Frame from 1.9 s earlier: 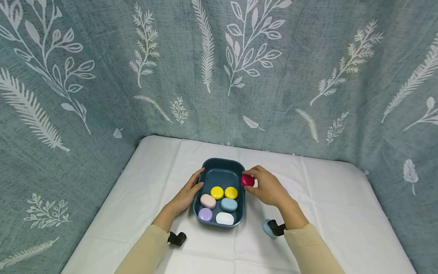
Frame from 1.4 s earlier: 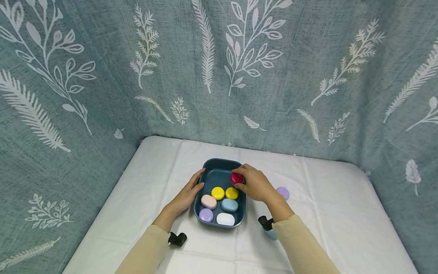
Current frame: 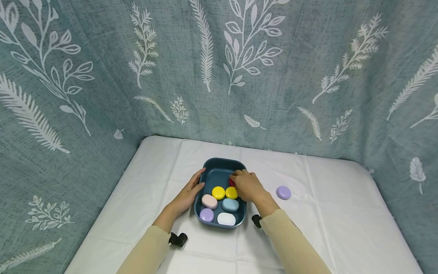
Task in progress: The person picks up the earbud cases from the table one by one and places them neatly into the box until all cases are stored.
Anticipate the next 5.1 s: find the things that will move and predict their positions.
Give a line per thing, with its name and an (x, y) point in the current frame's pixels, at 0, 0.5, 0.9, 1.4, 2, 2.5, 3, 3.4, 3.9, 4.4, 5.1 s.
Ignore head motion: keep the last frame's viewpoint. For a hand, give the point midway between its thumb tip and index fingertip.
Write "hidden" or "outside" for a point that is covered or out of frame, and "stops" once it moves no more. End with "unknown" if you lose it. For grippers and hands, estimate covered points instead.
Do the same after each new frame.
round lavender earbud case: (283, 193) (283, 193) (283, 193) (283, 193) (283, 193) (282, 191) (282, 191) (278, 189) (270, 182) (255, 177) (235, 176)
right hand: (236, 179) (236, 178) (241, 174) (257, 175) (275, 183) (282, 188) (282, 188) (279, 186) (270, 180) (255, 176) (236, 175)

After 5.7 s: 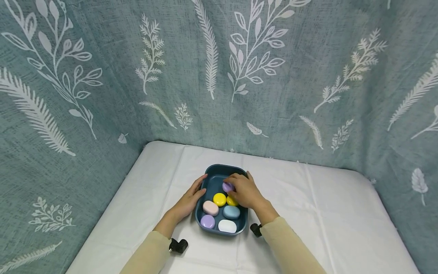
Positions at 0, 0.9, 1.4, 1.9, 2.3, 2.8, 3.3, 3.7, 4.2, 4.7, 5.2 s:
oval light blue earbud case: (275, 236) (275, 236) (275, 236) (275, 236) (275, 236) (275, 236) (274, 234) (271, 226) (254, 200) (232, 187) (220, 189)
right hand: (230, 184) (229, 184) (233, 184) (248, 187) (259, 196) (266, 221) (271, 232) (269, 221) (254, 198) (232, 185) (221, 187)

